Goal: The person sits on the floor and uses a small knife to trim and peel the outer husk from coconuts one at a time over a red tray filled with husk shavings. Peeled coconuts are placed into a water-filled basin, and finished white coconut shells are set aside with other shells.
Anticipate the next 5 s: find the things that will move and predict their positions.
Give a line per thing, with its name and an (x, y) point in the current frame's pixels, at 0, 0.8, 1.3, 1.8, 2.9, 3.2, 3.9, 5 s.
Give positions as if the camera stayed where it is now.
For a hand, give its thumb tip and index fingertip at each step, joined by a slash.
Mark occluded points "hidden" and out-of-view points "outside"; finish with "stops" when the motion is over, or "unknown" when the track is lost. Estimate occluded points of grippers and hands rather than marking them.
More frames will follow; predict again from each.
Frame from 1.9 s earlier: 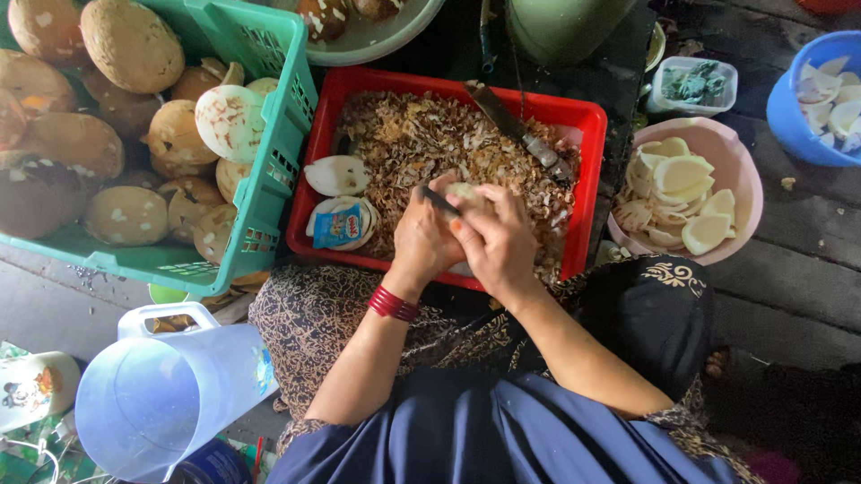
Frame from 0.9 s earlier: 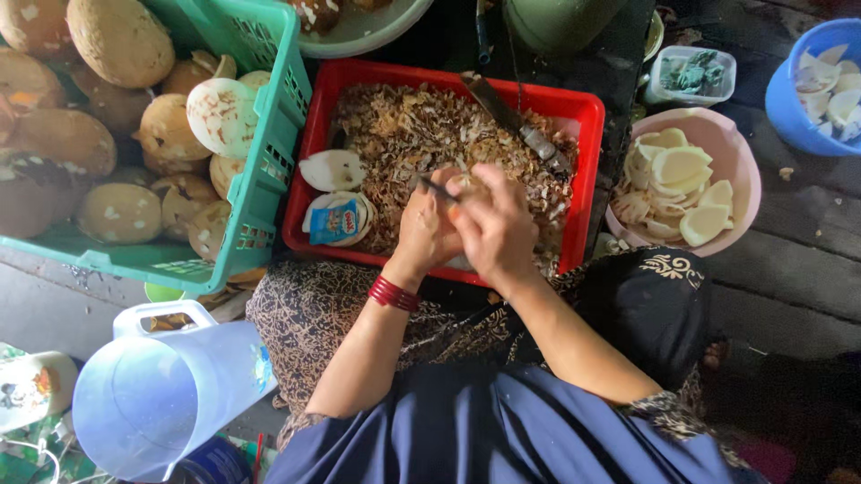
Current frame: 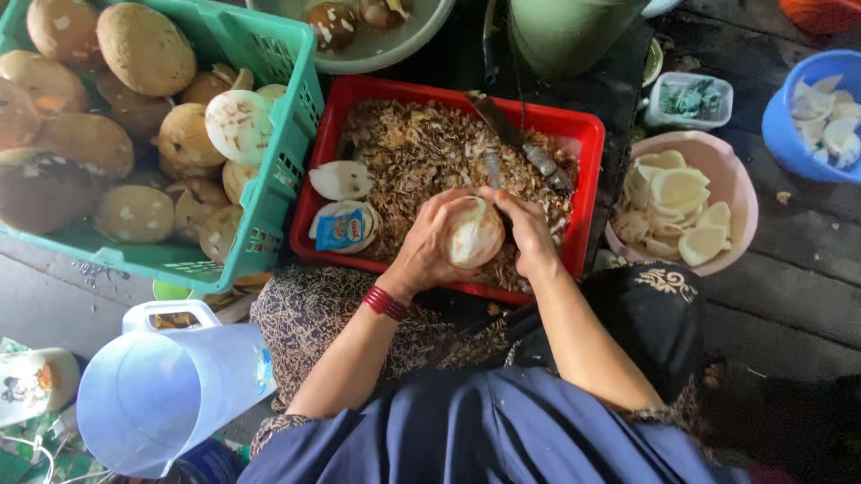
peeled white coconut: (472, 231) (466, 221) (475, 229) (464, 221) (455, 225) (463, 213) (465, 222) (461, 223)
small dark peeling knife: (494, 172) (474, 173) (478, 172) (474, 169) (486, 197) (427, 219) (501, 189) (466, 177)
left hand: (482, 270)/(475, 198) (488, 250)/(469, 192) (486, 264)/(466, 197) (493, 247)/(469, 192) (484, 257)/(443, 194) (481, 238)/(457, 190) (474, 266)/(460, 189) (483, 253)/(456, 191)
right hand: (500, 190)/(483, 189) (481, 203)/(472, 198) (491, 191)/(477, 192) (474, 202)/(469, 197) (499, 212)/(490, 219) (464, 215)/(468, 203) (512, 198)/(497, 193) (477, 212)/(471, 205)

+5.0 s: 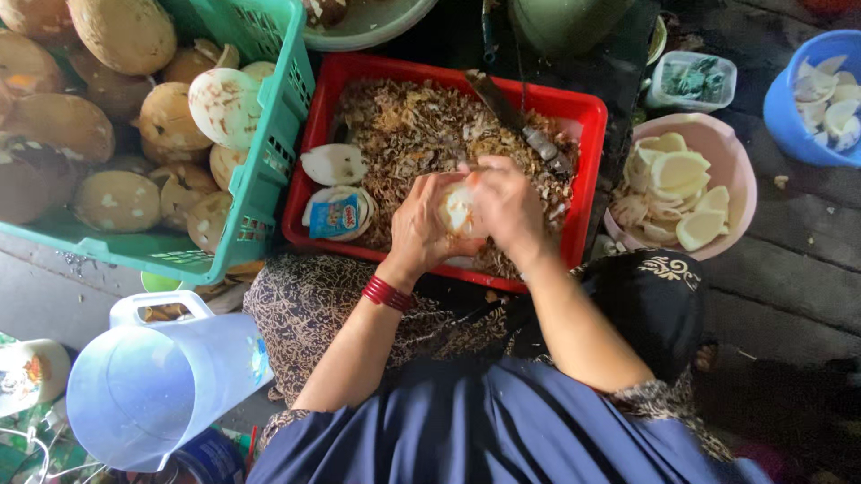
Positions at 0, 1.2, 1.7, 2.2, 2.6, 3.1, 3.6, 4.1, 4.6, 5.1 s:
peeled white coconut: (459, 210) (391, 160) (393, 156) (414, 165) (415, 171) (393, 162) (397, 167) (399, 167) (379, 154) (376, 2)
small dark peeling knife: (464, 163) (519, 220) (519, 220) (519, 220) (519, 220) (519, 220) (519, 220) (519, 220) hidden hidden
large cleaver with grey wrapped handle: (517, 121) (518, 121) (515, 117) (444, 174) (447, 192) (429, 195) (419, 183) (422, 175) (449, 135) (465, 162)
left hand: (480, 241)/(454, 177) (340, 170)/(387, 146) (370, 170)/(389, 146) (391, 174)/(412, 153) (389, 177)/(410, 154) (392, 178)/(377, 150) (358, 166)/(379, 144) (361, 167)/(381, 148) (342, 162)/(360, 140) (394, 35)/outside
right hand: (475, 198)/(469, 190) (546, 153)/(554, 125) (529, 178)/(533, 156) (475, 223)/(474, 223) (460, 218)/(469, 217) (434, 235)/(430, 239) (453, 238)/(451, 237) (447, 222)/(458, 210) (476, 202)/(492, 197) (421, 37)/(413, 18)

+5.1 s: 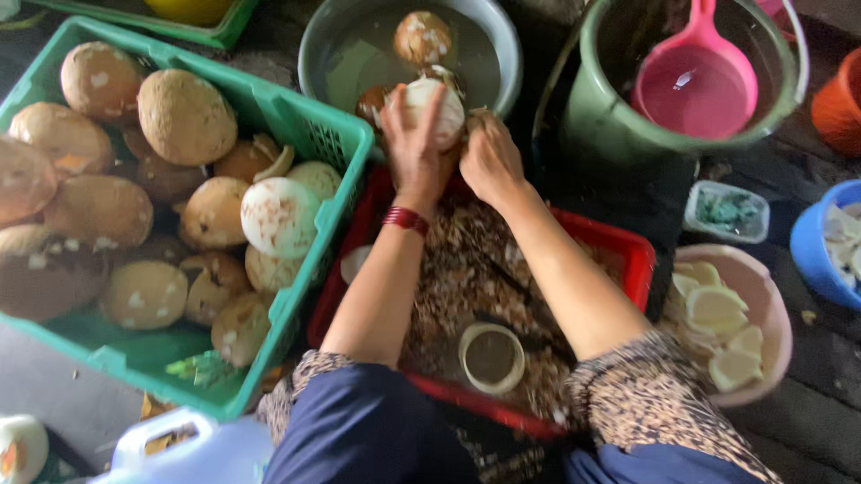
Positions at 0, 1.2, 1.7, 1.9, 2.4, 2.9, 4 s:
peeled white coconut: (432, 110) (412, 100) (407, 102) (416, 102) (437, 88) (430, 90) (574, 252)
left hand: (442, 138)/(432, 86) (416, 88)/(400, 62) (431, 101)/(400, 82) (435, 108)/(409, 83) (381, 87)/(367, 69) (389, 80)/(395, 69) (478, 235)/(466, 209)
right hand: (469, 144)/(465, 126) (427, 115)/(430, 83) (418, 116)/(398, 68) (425, 113)/(405, 75) (475, 71)/(460, 24) (454, 61)/(461, 47) (568, 253)/(589, 225)

